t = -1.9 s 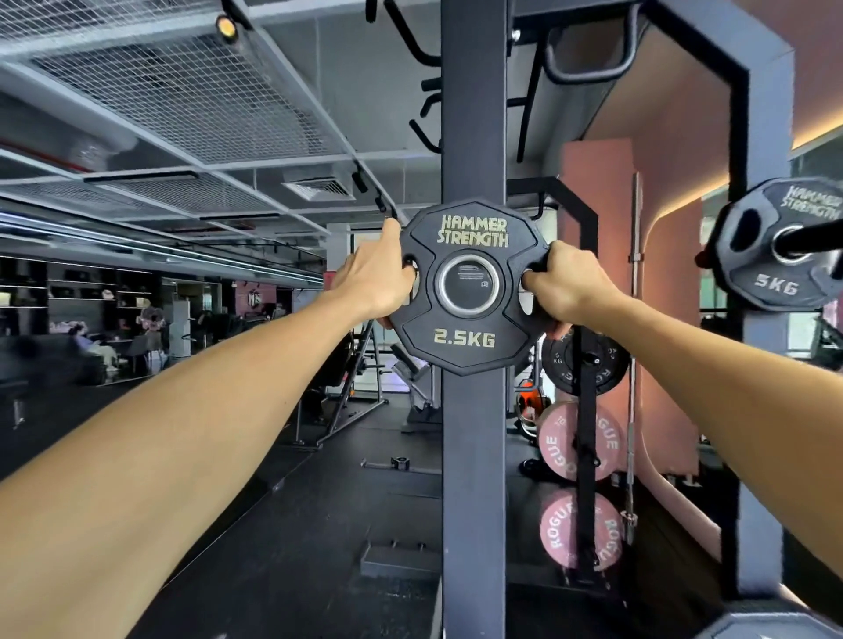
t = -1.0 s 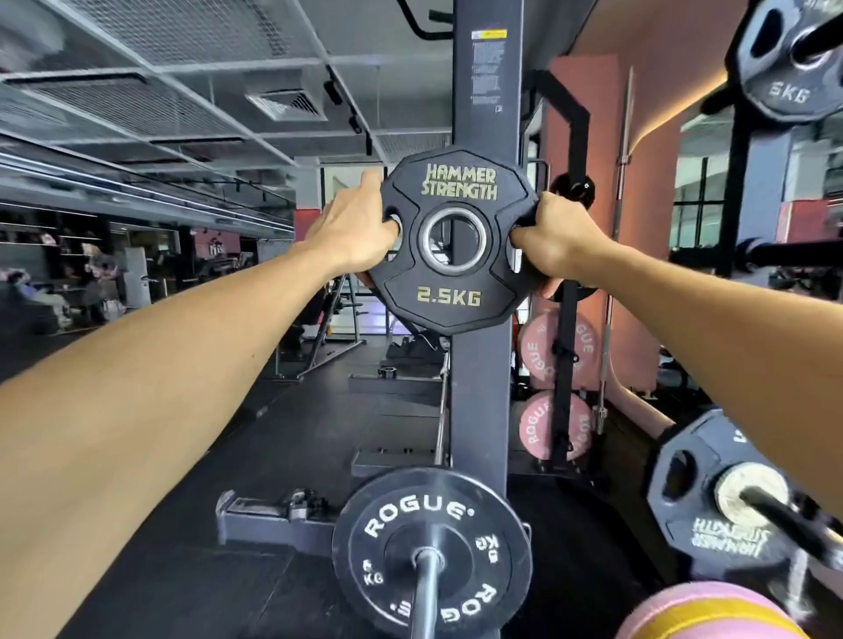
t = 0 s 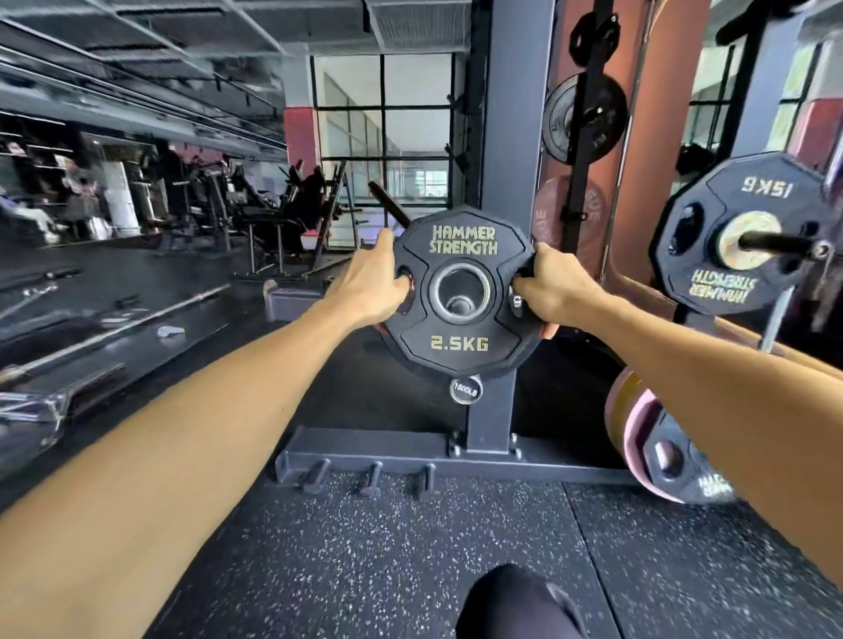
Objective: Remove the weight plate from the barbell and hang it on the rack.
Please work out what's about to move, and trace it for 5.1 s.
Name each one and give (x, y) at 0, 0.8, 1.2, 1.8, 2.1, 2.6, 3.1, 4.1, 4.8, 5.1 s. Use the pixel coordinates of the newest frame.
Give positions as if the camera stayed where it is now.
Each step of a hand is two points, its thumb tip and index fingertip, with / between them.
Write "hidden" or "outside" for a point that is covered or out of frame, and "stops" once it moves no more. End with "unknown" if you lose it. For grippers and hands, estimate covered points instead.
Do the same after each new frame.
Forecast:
small black 2.5 kg Hammer Strength plate: (462, 292) (468, 393) (466, 392) (466, 372) (465, 349) (463, 322) (462, 312) stops
left hand: (403, 277)/(394, 251) (417, 376)/(413, 354) (415, 376)/(410, 356) (413, 366)/(406, 345) (417, 349)/(411, 326) (422, 322)/(419, 293) (419, 321)/(420, 293) (317, 298)/(302, 277) (329, 280)/(329, 273) (337, 288)/(336, 283)
right hand: (521, 285)/(528, 279) (518, 385)/(524, 375) (515, 385)/(521, 374) (506, 361)/(519, 347) (500, 338)/(516, 340) (493, 312)/(508, 311) (498, 313)/(502, 312) (364, 285)/(376, 268) (365, 284)/(364, 286) (370, 289)/(367, 290)

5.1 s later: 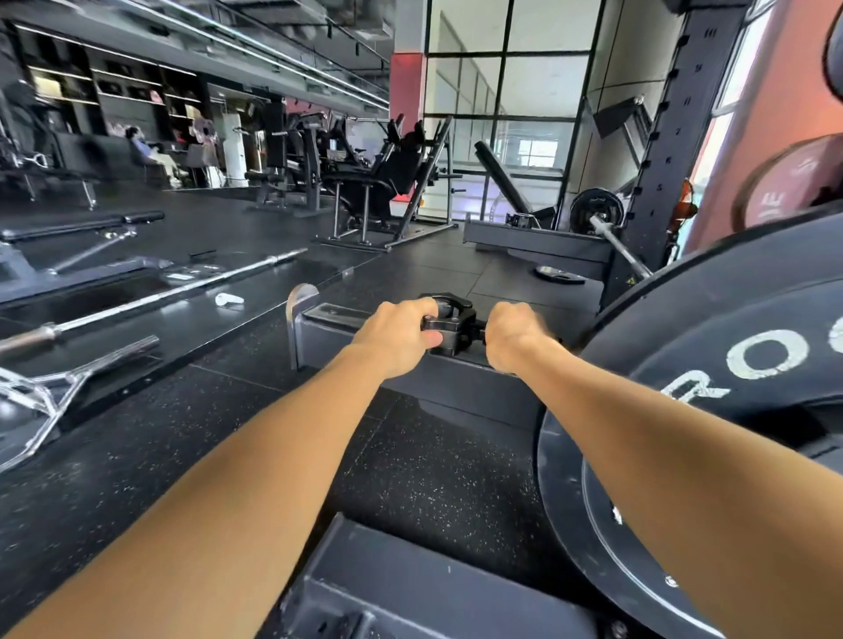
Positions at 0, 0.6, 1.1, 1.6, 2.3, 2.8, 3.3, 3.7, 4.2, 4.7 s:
black barbell collar clamp: (448, 324) (409, 360) (416, 362) hidden hidden hidden outside outside outside outside
left hand: (437, 332)/(435, 314) (379, 376)/(384, 363) (362, 354)/(382, 356) unknown
right hand: (512, 342)/(508, 349) (477, 355)/(469, 345) (494, 347)/(495, 338) unknown

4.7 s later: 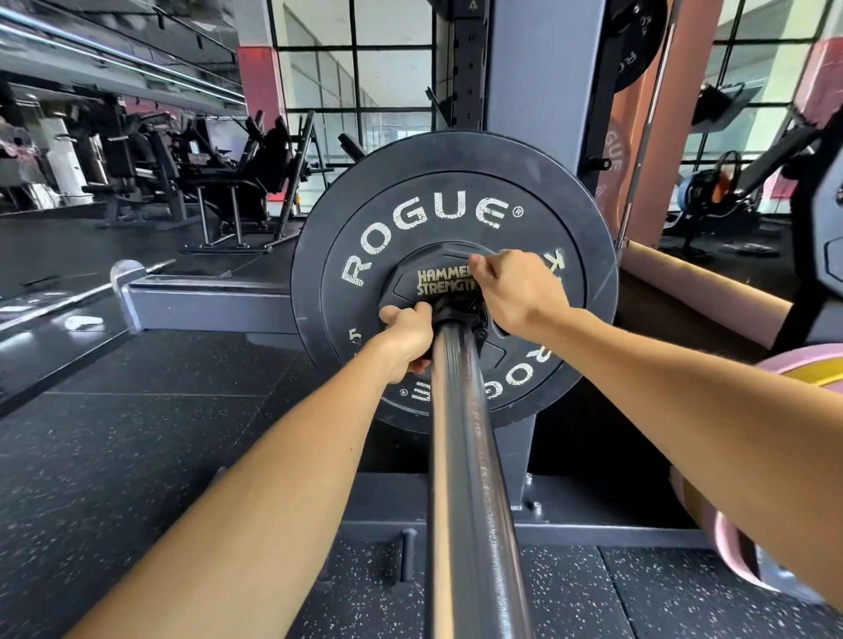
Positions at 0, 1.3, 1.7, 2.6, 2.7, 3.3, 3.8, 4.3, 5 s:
left hand: (416, 306)/(407, 321) (444, 275)/(421, 314) (433, 288)/(416, 326) (398, 336)/(366, 349) (396, 403)/(353, 412) unknown
right hand: (474, 250)/(501, 290) (487, 339)/(481, 352) (491, 335)/(480, 347) (502, 371)/(486, 379) (534, 434)/(501, 433) unknown

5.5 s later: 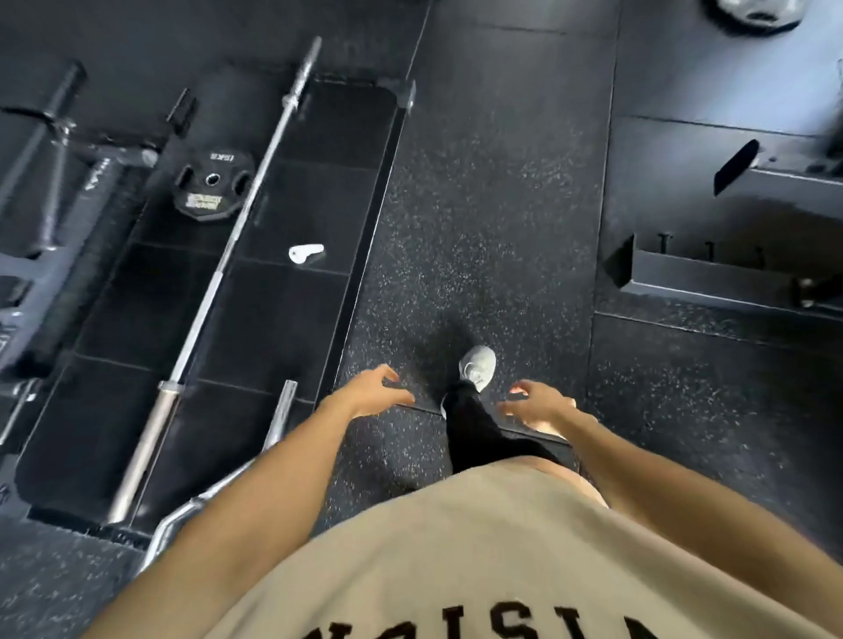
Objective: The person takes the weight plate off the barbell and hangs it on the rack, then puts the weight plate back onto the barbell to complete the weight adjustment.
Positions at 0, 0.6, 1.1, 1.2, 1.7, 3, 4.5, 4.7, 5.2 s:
left hand: (414, 398)/(397, 381) (459, 136)/(444, 142) outside outside outside outside outside outside outside
right hand: (493, 404)/(504, 392) (526, 143)/(534, 150) (567, 2)/(577, 17) outside/(583, 12) outside outside outside outside outside

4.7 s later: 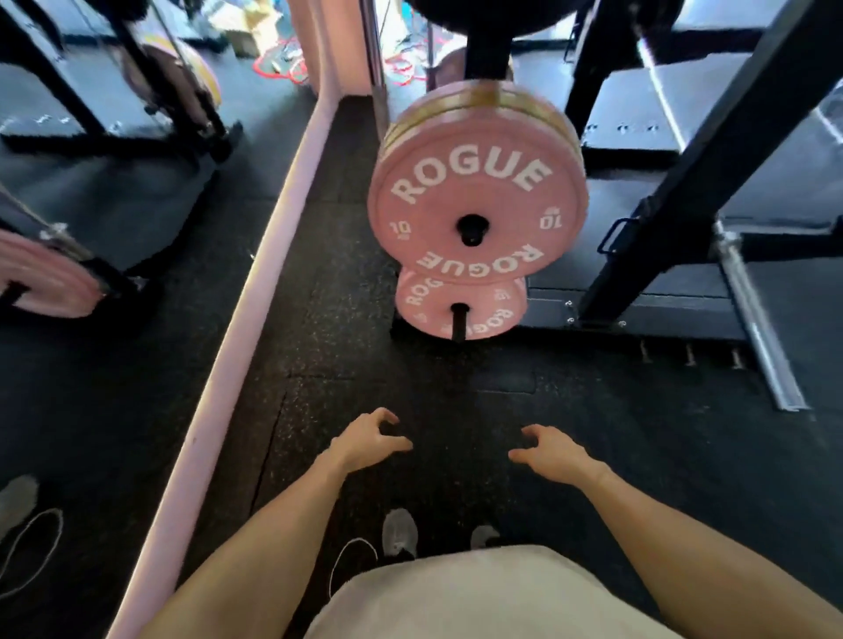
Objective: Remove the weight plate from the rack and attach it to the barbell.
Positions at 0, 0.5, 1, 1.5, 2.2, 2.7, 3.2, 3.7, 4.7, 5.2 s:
black 5 kg Rogue bumper plate: (490, 11) (490, 11) outside outside outside outside outside (760, 24) outside outside
left hand: (411, 439)/(397, 419) (446, 174)/(430, 150) outside outside outside outside outside unknown
right hand: (508, 449)/(523, 427) (538, 195)/(558, 173) outside outside outside outside outside unknown

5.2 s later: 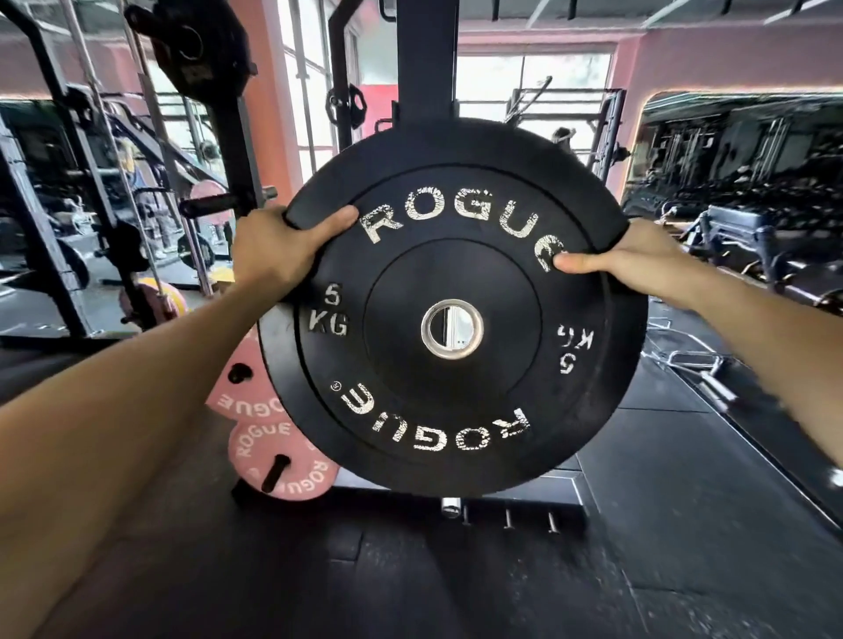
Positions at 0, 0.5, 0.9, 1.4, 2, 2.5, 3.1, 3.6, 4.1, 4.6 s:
black 5 kg Rogue bumper plate: (452, 327) (487, 426) (476, 504) (461, 546) (453, 521) (452, 517) (452, 503) (452, 487) (452, 438) (453, 415)
left hand: (356, 209)/(309, 247) (413, 341)/(374, 364) (413, 434)/(379, 453) (407, 491)/(381, 492) (409, 470)/(385, 468) (409, 472)/(385, 467) (407, 487)/(379, 455) (408, 468)/(381, 445) (414, 424)/(390, 400) (417, 402)/(395, 383)
right hand: (553, 266)/(560, 251) (557, 381)/(567, 364) (534, 470)/(543, 450) (514, 522)/(524, 499) (498, 498)/(507, 481) (499, 501)/(517, 476) (493, 492)/(525, 460) (491, 474)/(522, 445) (485, 428)/(512, 405) (483, 406)/(509, 382)

